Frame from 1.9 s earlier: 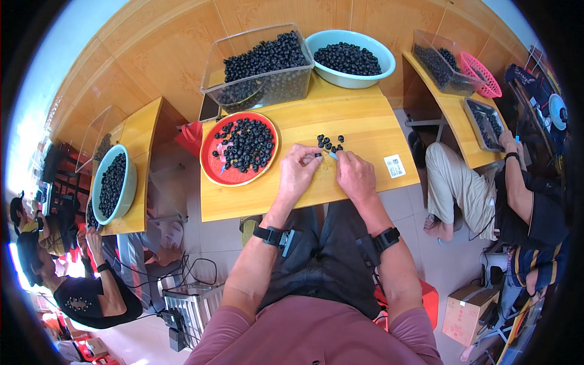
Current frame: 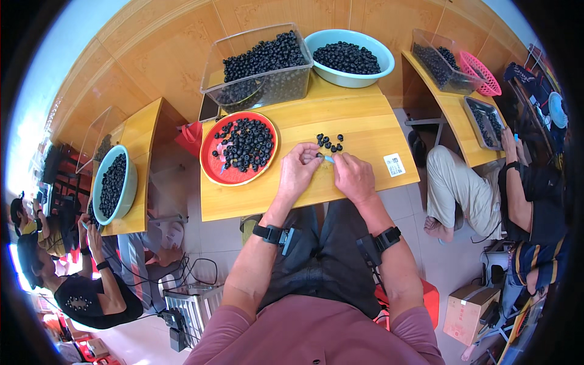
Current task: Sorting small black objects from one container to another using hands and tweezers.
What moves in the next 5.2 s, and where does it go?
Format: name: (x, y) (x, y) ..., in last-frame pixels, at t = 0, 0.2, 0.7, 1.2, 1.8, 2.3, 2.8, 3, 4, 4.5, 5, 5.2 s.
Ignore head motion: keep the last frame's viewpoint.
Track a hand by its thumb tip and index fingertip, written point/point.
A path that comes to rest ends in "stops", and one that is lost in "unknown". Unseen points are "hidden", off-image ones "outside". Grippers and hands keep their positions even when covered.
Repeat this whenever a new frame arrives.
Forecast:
small blue-handled tool: (328, 159) (330, 156) (335, 153) (339, 154) (338, 153) (329, 154) (321, 157) (324, 154) (351, 150) (343, 153) (335, 151) (331, 152)
small black bead: hidden (318, 154) (278, 148) hidden hidden hidden hidden hidden hidden hidden hidden hidden
small black bead: (319, 137) (319, 137) (319, 137) (319, 137) (319, 137) (319, 137) (319, 137) (319, 137) (319, 137) (318, 141) (309, 148) (312, 150)
right hand: (336, 162)/(337, 160) (338, 161)/(338, 158) (343, 160)/(344, 159) (345, 158)/(346, 156) (343, 158)/(345, 157) (337, 159)/(339, 159) (330, 163)/(331, 161) (334, 162)/(335, 161) (355, 154)/(356, 151) (350, 159)/(351, 158) (339, 158)/(342, 156) (338, 158)/(340, 158)

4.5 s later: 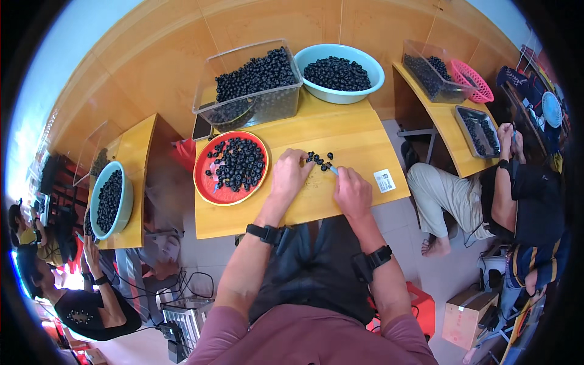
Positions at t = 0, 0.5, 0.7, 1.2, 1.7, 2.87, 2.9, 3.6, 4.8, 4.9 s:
small blue-handled tool: (334, 170) (326, 168) (322, 170) (319, 176) (318, 176) (320, 172) (321, 172) (317, 175) (321, 171) (321, 170)
small black bead: (308, 159) (300, 166) (303, 168) (308, 171) (308, 172) (303, 169) (303, 169) (307, 171) (282, 169) (259, 165)
left hand: (311, 163)/(304, 156) (303, 170)/(302, 161) (305, 170)/(303, 163) (310, 175)/(306, 164) (310, 176)/(304, 165) (306, 172)/(302, 166) (306, 172)/(302, 165) (307, 174)/(304, 165) (283, 172)/(282, 165) (258, 168)/(257, 160)
right hand: (340, 175)/(341, 174) (330, 175)/(333, 173) (328, 175)/(331, 175) (325, 180)/(326, 179) (325, 180)/(326, 179) (331, 179)/(330, 177) (331, 179)/(330, 177) (327, 180)/(327, 180) (331, 179)/(330, 178) (332, 179)/(331, 178)

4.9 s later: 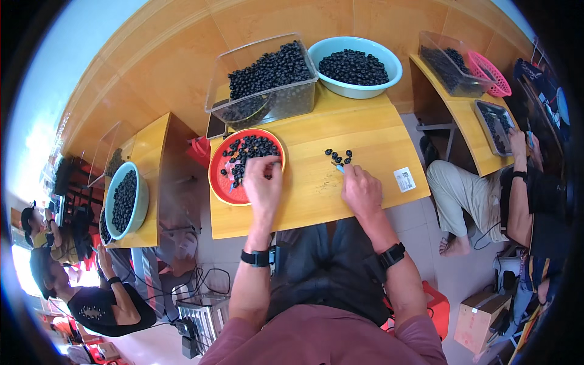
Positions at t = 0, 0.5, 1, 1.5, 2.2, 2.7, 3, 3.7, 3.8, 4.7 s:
small black bead: (328, 151) (327, 151) (323, 164) (323, 170) stops
left hand: (274, 166)/(273, 159) (327, 155)/(326, 144) (323, 166)/(318, 161) (326, 174)/(321, 162) (327, 176)/(321, 164) (327, 174)/(322, 165) (328, 174)/(324, 169) (327, 172)/(322, 163) stops

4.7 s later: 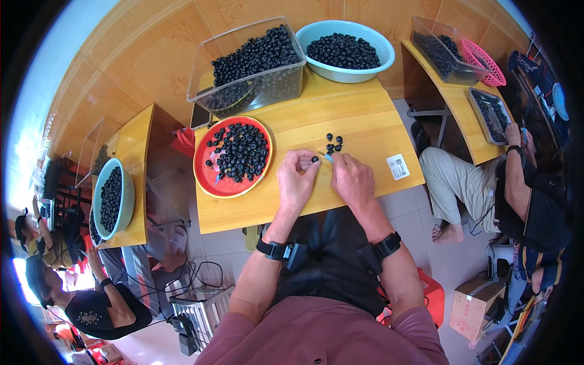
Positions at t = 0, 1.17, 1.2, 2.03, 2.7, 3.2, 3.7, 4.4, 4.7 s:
small black bead: (329, 137) (327, 138) (326, 138) (314, 158) stops
left hand: (318, 162)/(310, 152) (325, 139)/(326, 132) (324, 140)/(325, 134) (317, 162)/(311, 149) (317, 164)/(312, 151) (316, 162)/(310, 152) (318, 163)/(309, 158) (313, 162)/(309, 152) (316, 163)/(312, 152)

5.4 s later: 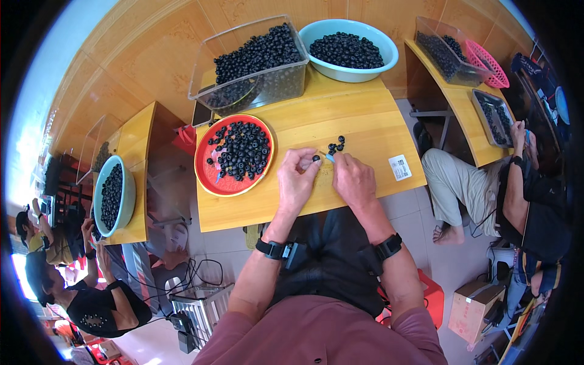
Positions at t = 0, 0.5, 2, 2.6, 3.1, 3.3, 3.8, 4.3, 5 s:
small black bead: (332, 151) (332, 151) (314, 154) (319, 157) (318, 157) (318, 156) (315, 159) (313, 153) (319, 157)

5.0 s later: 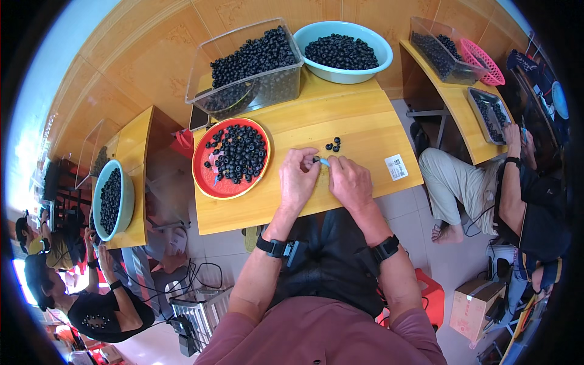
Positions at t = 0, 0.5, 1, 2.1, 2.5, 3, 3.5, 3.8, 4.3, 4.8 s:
small black bead: (329, 146) (329, 146) (329, 146) (310, 156) (316, 160) stops
left hand: (317, 163)/(313, 151) (316, 160)/(311, 151) (246, 157)/(244, 149) (315, 160)/(313, 150) (318, 164)/(314, 152) (317, 165)/(313, 152) (318, 162)/(311, 154) (319, 163)/(314, 157) (318, 163)/(314, 154) (316, 162)/(312, 153)

